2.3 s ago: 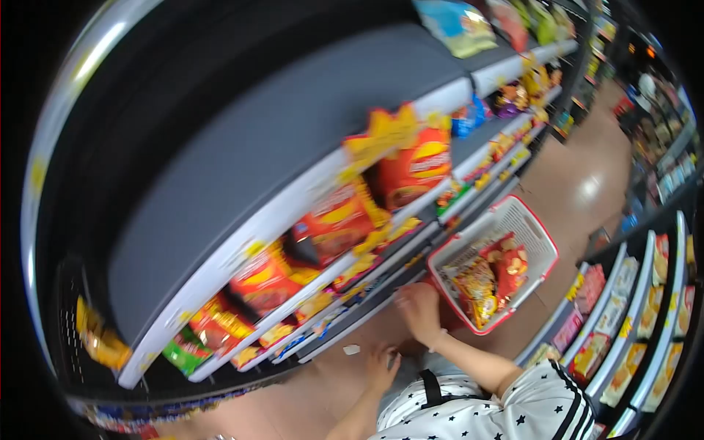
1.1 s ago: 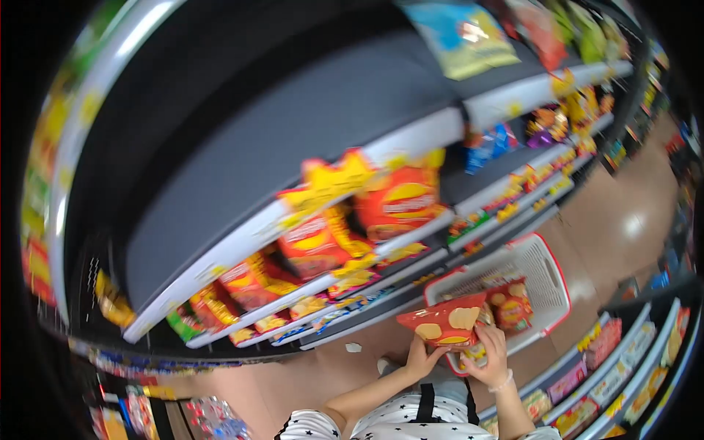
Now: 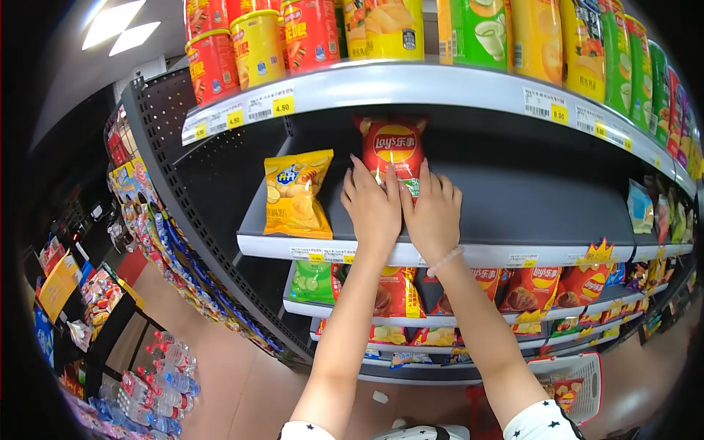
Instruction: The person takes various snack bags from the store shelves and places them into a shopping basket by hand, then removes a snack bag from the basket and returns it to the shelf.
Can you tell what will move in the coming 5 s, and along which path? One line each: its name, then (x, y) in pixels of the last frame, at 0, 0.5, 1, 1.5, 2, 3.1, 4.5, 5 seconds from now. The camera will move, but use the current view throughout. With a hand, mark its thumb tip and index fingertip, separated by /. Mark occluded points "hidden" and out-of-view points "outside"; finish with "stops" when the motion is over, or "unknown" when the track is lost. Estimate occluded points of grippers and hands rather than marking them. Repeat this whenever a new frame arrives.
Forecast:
red Lay's chip bag: (392, 152) (407, 177) stops
red Lay's chip bag: (567, 393) (567, 393) (567, 393) (568, 395) (604, 351) (403, 168) (403, 181) (403, 181)
yellow cartoon prawn cracker bag: (542, 405) (542, 405) (542, 405) (542, 405) (542, 405) hidden (542, 400) (560, 377)
left hand: (395, 173)/(353, 159) (408, 215)/(389, 195) (540, 416)/(543, 407) (553, 417)/(549, 413) (589, 372)/(584, 355) (383, 201)/(351, 184) (541, 414)/(534, 408) (552, 397)/(540, 374)
right hand: (405, 189)/(428, 166) (471, 340)/(478, 334) (565, 419)/(578, 410) (563, 406)/(568, 408) (605, 368)/(605, 364) (413, 200)/(434, 184) (555, 401)/(551, 408) (558, 401)/(568, 383)

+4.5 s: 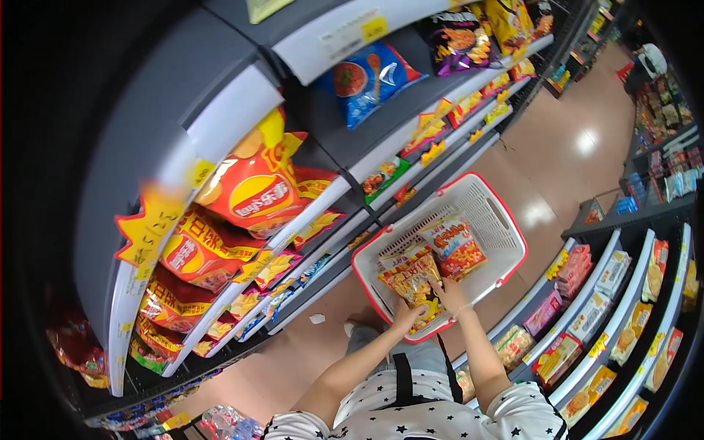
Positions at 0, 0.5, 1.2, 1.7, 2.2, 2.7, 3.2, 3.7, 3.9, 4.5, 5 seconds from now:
yellow cartoon prawn cracker bag: (414, 284) (358, 316) (67, 297) (62, 309) (73, 313) stops
white and red crab snack bag: (454, 245) (454, 245) (454, 245) (454, 245) (454, 245) (450, 246) (453, 254) (462, 238) (415, 233) (86, 158) (86, 183)
left hand: (423, 306)/(414, 295) (356, 354)/(320, 328) (66, 336)/(66, 317) (74, 354)/(62, 349) (141, 370)/(128, 369) (446, 293)/(439, 277) (457, 263)/(444, 266) (450, 297)/(418, 267) (375, 335)/(326, 301) (69, 270)/(52, 272) (69, 269)/(56, 275)
right hand: (433, 282)/(441, 282) (370, 357)/(385, 314) (67, 323)/(65, 296) (69, 328)/(74, 312) (146, 354)/(122, 350) (462, 258)/(484, 240) (464, 263)/(475, 258) (473, 285)/(483, 263) (414, 303)/(436, 267) (61, 215)/(76, 163) (58, 264)/(53, 216)

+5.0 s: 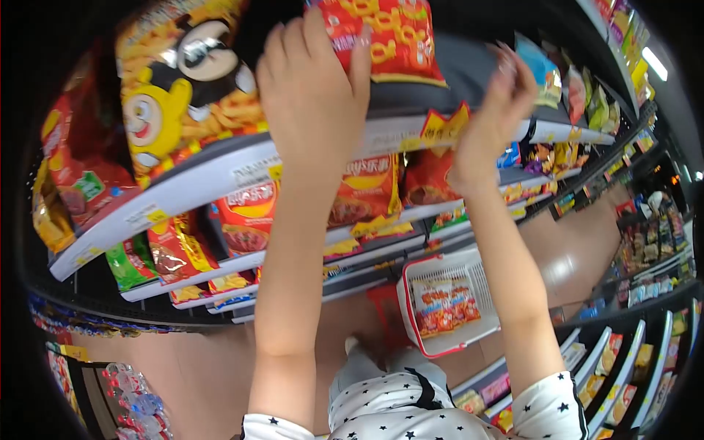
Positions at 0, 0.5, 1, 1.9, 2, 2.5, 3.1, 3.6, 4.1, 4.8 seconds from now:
white and red crab snack bag: (385, 35) (431, 34) stops
white and red crab snack bag: (433, 308) (433, 308) (433, 304) (492, 79) (458, 7) (402, 10) stops
left hand: (367, 43)/(321, 16) (438, 258)/(451, 230) (437, 313)/(419, 305) (467, 154)/(400, 106) (427, 58)/(376, 11) (385, 58)/(309, 29) (390, 64)/(359, 6) (401, 112)/(308, 92) (458, 316)/(449, 306) (474, 308)/(450, 304)
right hand: (499, 71)/(506, 57) (474, 331)/(474, 328) (445, 313)/(444, 312) (518, 181)/(538, 131) (498, 99)/(504, 60) (446, 68)/(444, 65) (436, 81)/(447, 57) (522, 260)/(531, 244) (466, 300)/(479, 295) (486, 301)/(487, 304)

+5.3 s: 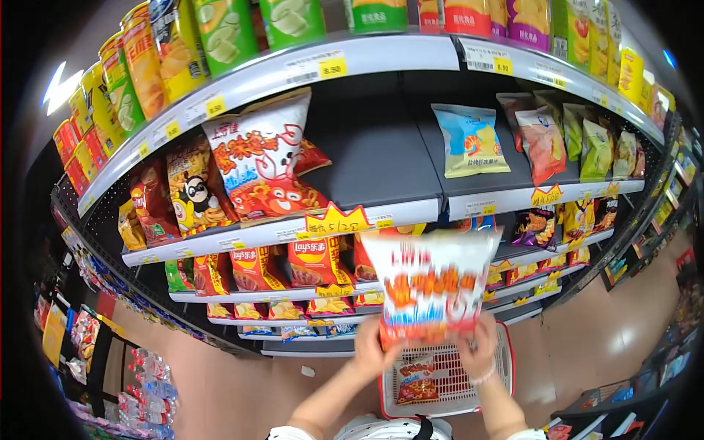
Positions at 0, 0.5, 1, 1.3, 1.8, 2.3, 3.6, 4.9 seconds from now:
white and red crab snack bag: (430, 286) (380, 131) (401, 129) stops
white and red crab snack bag: (417, 379) (417, 379) (417, 379) (416, 376) (417, 384) (435, 357) (390, 135) (383, 139)
left hand: (406, 342)/(389, 319) (364, 171)/(335, 145) (388, 324)/(383, 308) (413, 387)/(405, 376) (419, 388)/(412, 386) (429, 384)/(414, 364) outside unknown
right hand: (453, 337)/(466, 320) (407, 157)/(415, 142) (454, 293)/(464, 277) (442, 384)/(454, 380) (422, 391)/(431, 388) (438, 370)/(445, 364) (416, 169)/(434, 155) (563, 384)/(560, 382)

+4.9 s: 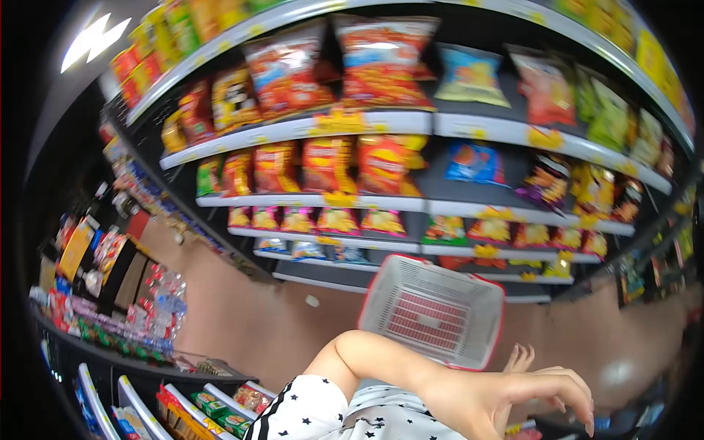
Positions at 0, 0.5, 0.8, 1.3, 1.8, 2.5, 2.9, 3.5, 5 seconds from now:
blue Lay's chip bag: (474, 164) (474, 164) (474, 164) (479, 167) (491, 174) (423, 314) (408, 314) stops
purple and black wavy chip bag: (544, 181) (544, 181) (544, 181) (544, 181) (544, 181) (544, 181) (544, 181) (544, 181) (454, 321)
left hand: outside/(589, 421) (607, 405)/(649, 336) (608, 337)/(633, 272) (469, 161)/(446, 153) (479, 190)/(476, 190) (413, 320)/(405, 321) (397, 321)/(389, 324) (463, 292)/(460, 285) (457, 321)/(443, 317)
right hand: (543, 366)/(542, 365) (540, 401)/(537, 406) (535, 388)/(534, 394) (542, 258)/(542, 251) (511, 197)/(515, 185) (421, 324)/(421, 326) (398, 326)/(410, 328) (532, 263)/(527, 262) (469, 330)/(470, 332)

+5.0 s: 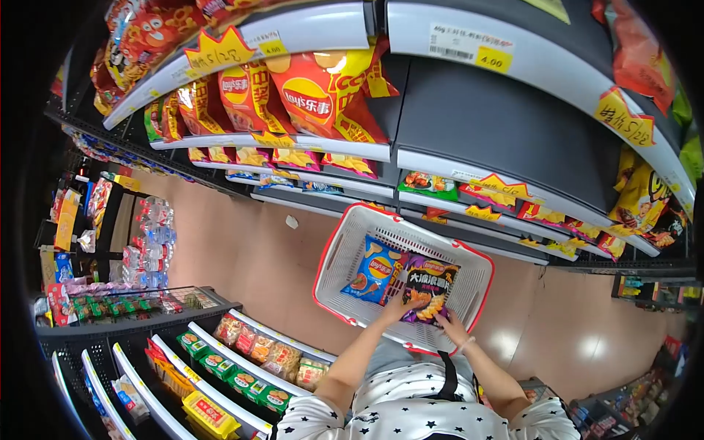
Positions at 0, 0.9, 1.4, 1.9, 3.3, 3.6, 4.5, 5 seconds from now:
yellow potato stick bag: (641, 200) (641, 200) (648, 211) (653, 228) (380, 271) (384, 273) (424, 319) (424, 319)
left hand: (424, 303)/(412, 288) (420, 314)/(416, 302) (624, 247)/(629, 216) (624, 258)/(633, 226) (367, 283)/(350, 278) (373, 290)/(356, 276) (519, 254)/(524, 237) (572, 171)/(564, 140)
right hand: (436, 314)/(441, 310) (474, 298)/(469, 295) (656, 232)/(669, 232) (642, 260)/(651, 249) (382, 291)/(395, 302) (407, 297)/(408, 301) (562, 297)/(555, 293) (617, 199)/(614, 197)

